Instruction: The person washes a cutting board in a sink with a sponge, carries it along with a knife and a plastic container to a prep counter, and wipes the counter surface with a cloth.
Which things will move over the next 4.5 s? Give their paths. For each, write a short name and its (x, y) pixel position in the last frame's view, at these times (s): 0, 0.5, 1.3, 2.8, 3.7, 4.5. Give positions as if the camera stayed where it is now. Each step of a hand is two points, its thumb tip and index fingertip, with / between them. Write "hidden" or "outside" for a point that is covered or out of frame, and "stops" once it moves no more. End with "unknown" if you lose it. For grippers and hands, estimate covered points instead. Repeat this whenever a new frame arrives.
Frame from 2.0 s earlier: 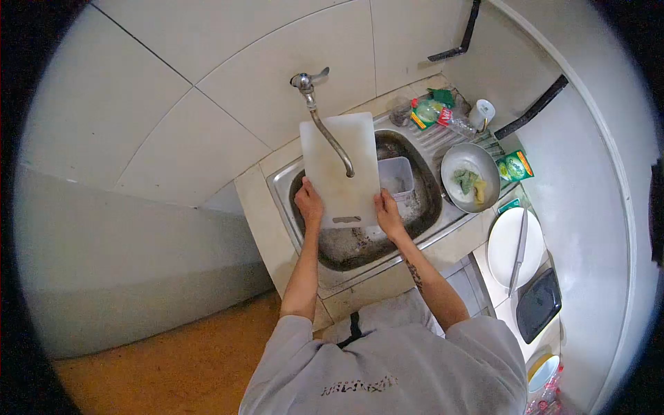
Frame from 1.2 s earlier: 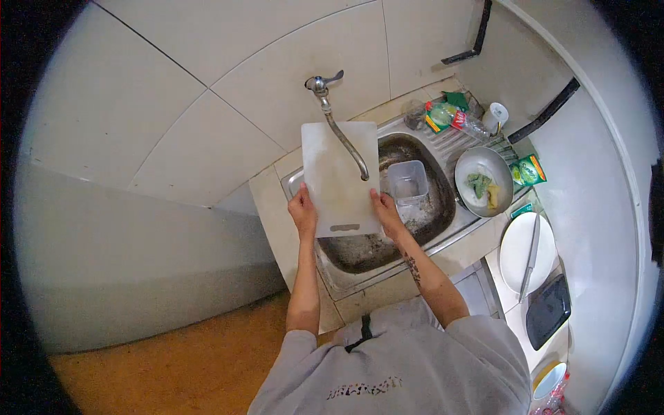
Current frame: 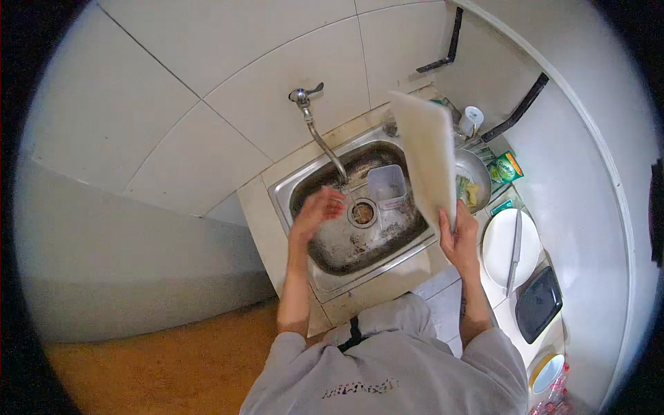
white plastic cutting board: (430, 161) (346, 245) (305, 227) (348, 223) (402, 185) (357, 190)
left hand: (324, 187)/(341, 197) (285, 224)/(294, 218) (256, 239)/(263, 234) (298, 234)/(307, 233) (347, 180)/(351, 186) (299, 173)/(312, 175)
right hand: (443, 214)/(447, 205) (396, 268)/(391, 260) (362, 205)/(360, 205) (391, 212)/(393, 208) (447, 202)/(451, 195) (405, 206)/(407, 202)

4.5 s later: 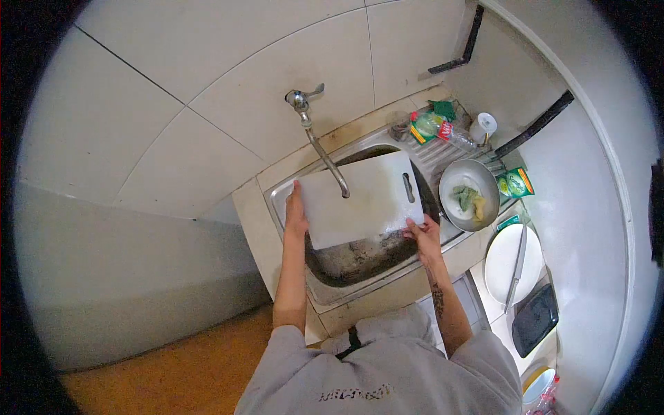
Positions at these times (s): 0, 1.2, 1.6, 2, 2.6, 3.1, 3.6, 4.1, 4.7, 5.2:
white plastic cutting board: (358, 200) (384, 196) (396, 199) (402, 202) (408, 202) (407, 203) (410, 203) (418, 211) (420, 231) (411, 237)
chrome faucet lever: (312, 93) (312, 93) (312, 93) (312, 93) (313, 96) (303, 108) stops
left hand: (297, 181)/(310, 182) (327, 181)/(333, 197) (340, 190)/(340, 195) (307, 129)/(305, 126) (325, 101)/(320, 98) (318, 115)/(309, 108) (316, 119)/(307, 110) (310, 121)/(304, 113) (307, 193)/(314, 191) (358, 228)/(368, 224)
right hand: (409, 220)/(411, 215) (420, 224)/(422, 209) (433, 219)/(433, 209) (436, 229)/(438, 213) (439, 232)/(435, 221) (438, 233)/(435, 222) (441, 234)/(438, 222) (446, 247)/(443, 238) (445, 272)/(447, 260) (429, 293)/(433, 279)

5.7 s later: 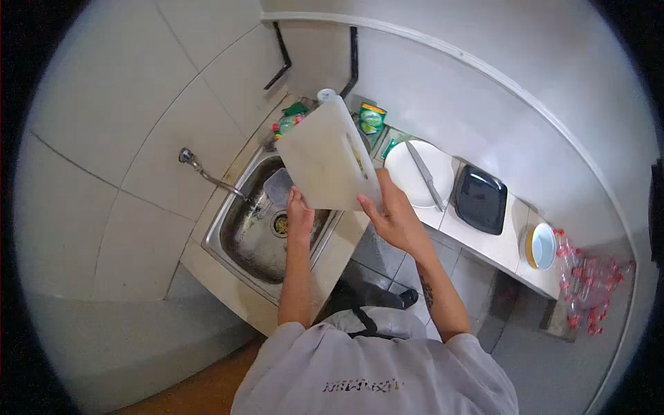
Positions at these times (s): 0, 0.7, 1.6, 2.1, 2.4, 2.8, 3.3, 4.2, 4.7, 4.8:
white plastic cutting board: (327, 161) (390, 183) (531, 263) (544, 314) (539, 318) (544, 336) (527, 387) outside outside outside
left hand: (300, 191)/(305, 181) (328, 187)/(334, 183) (494, 225)/(488, 234) (538, 276)/(529, 280) (533, 280)/(527, 282) (545, 294)/(540, 296) (543, 350)/(537, 351) outside outside outside
right hand: (362, 196)/(371, 180) (442, 182)/(437, 198) (559, 299)/(544, 304) (543, 352)/(534, 351) (535, 355)/(527, 353) (534, 372)/(530, 368) (510, 413)/(509, 410) outside outside outside

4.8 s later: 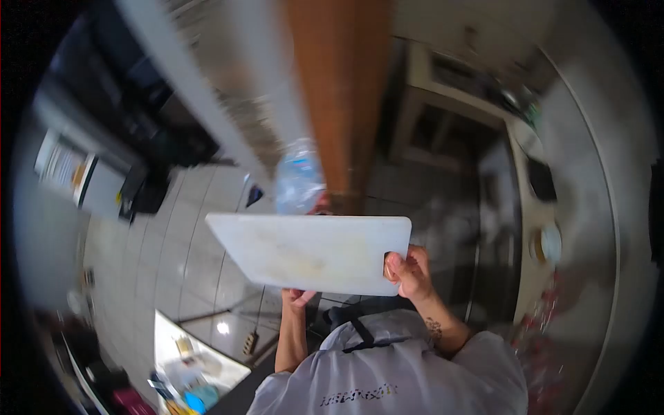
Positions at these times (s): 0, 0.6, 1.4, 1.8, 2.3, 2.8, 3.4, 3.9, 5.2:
white plastic cutting board: (316, 253) (509, 160) (463, 130) (461, 128) (466, 151) (447, 211) (327, 276) (191, 230) (80, 237)
large steel kitchen knife: (529, 137) (529, 137) (528, 132) (527, 136) (503, 127) (455, 217) (318, 293) (173, 237) (75, 240)
left hand: (291, 285)/(299, 260) (487, 169)/(485, 166) (444, 121)/(447, 127) (443, 120)/(445, 126) (448, 144)/(450, 147) (418, 220)/(422, 215) (297, 305)/(309, 289) (174, 253)/(186, 241) (78, 244)/(81, 245)
right hand: (391, 256)/(389, 272) (538, 180)/(534, 188) (518, 141)/(522, 143) (520, 144)/(522, 149) (509, 161)/(510, 160) (473, 247)/(479, 243) (368, 299)/(370, 290) (211, 241)/(209, 230) (83, 225)/(85, 222)

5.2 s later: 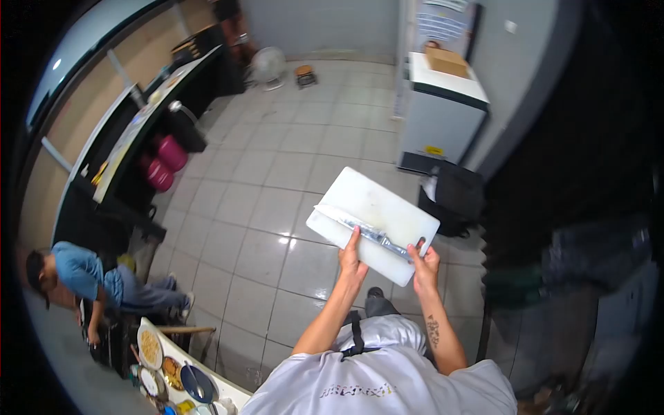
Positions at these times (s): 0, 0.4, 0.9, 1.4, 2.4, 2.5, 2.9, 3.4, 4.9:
white plastic cutting board: (373, 224) (302, 128) (244, 97) (180, 106) (136, 119) (132, 121) stops
large steel kitchen knife: (365, 230) (300, 134) (243, 100) (181, 107) (135, 121) (131, 123) (126, 129) (124, 129) (129, 123)
left hand: (356, 227)/(356, 224) (291, 133)/(292, 136) (238, 102)/(238, 109) (176, 110)/(175, 117) (134, 120)/(133, 126) (130, 123)/(129, 127) (125, 129)/(124, 133) (123, 129)/(122, 131) (123, 125)/(124, 127)
right hand: (407, 247)/(414, 242) (327, 136)/(335, 130) (260, 95)/(265, 90) (193, 97)/(195, 95) (143, 114)/(145, 115) (139, 116)/(142, 118) (134, 122)/(137, 124) (132, 125)/(133, 123) (135, 120)/(134, 118)

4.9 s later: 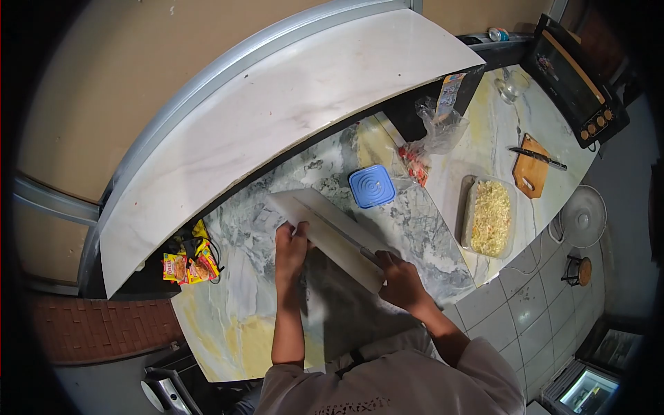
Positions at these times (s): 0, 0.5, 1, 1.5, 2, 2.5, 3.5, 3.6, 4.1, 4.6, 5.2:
white plastic cutting board: (334, 239) (336, 225) (348, 205) (399, 156) (402, 151) (407, 150) stops
large steel kitchen knife: (342, 236) (342, 219) (365, 212) (412, 169) (418, 169) hidden hidden hidden (423, 199) stops
small plastic container with blue lid: (371, 187) (371, 187) (371, 187) (371, 187) (371, 187) (371, 187) (371, 187) (371, 187) (372, 189) (375, 190) (393, 244)
left hand: (304, 220)/(308, 221) (359, 235)/(351, 222) (368, 224)/(363, 214) (417, 162)/(396, 147) (407, 143)/(378, 125) (419, 133)/(387, 114) (423, 157)/(405, 133) (421, 161)/(405, 136) (373, 210)/(359, 174) (374, 214)/(370, 171) (393, 268)/(387, 224)
right hand: (378, 287)/(378, 254) (389, 271)/(386, 247) (394, 265)/(394, 242) (419, 206)/(424, 189) (413, 186)/(417, 175) (427, 168)/(418, 169) (416, 193)/(420, 171) (418, 191)/(420, 175) (418, 226)/(424, 209) (432, 254)/(435, 240) (438, 279)/(440, 267)

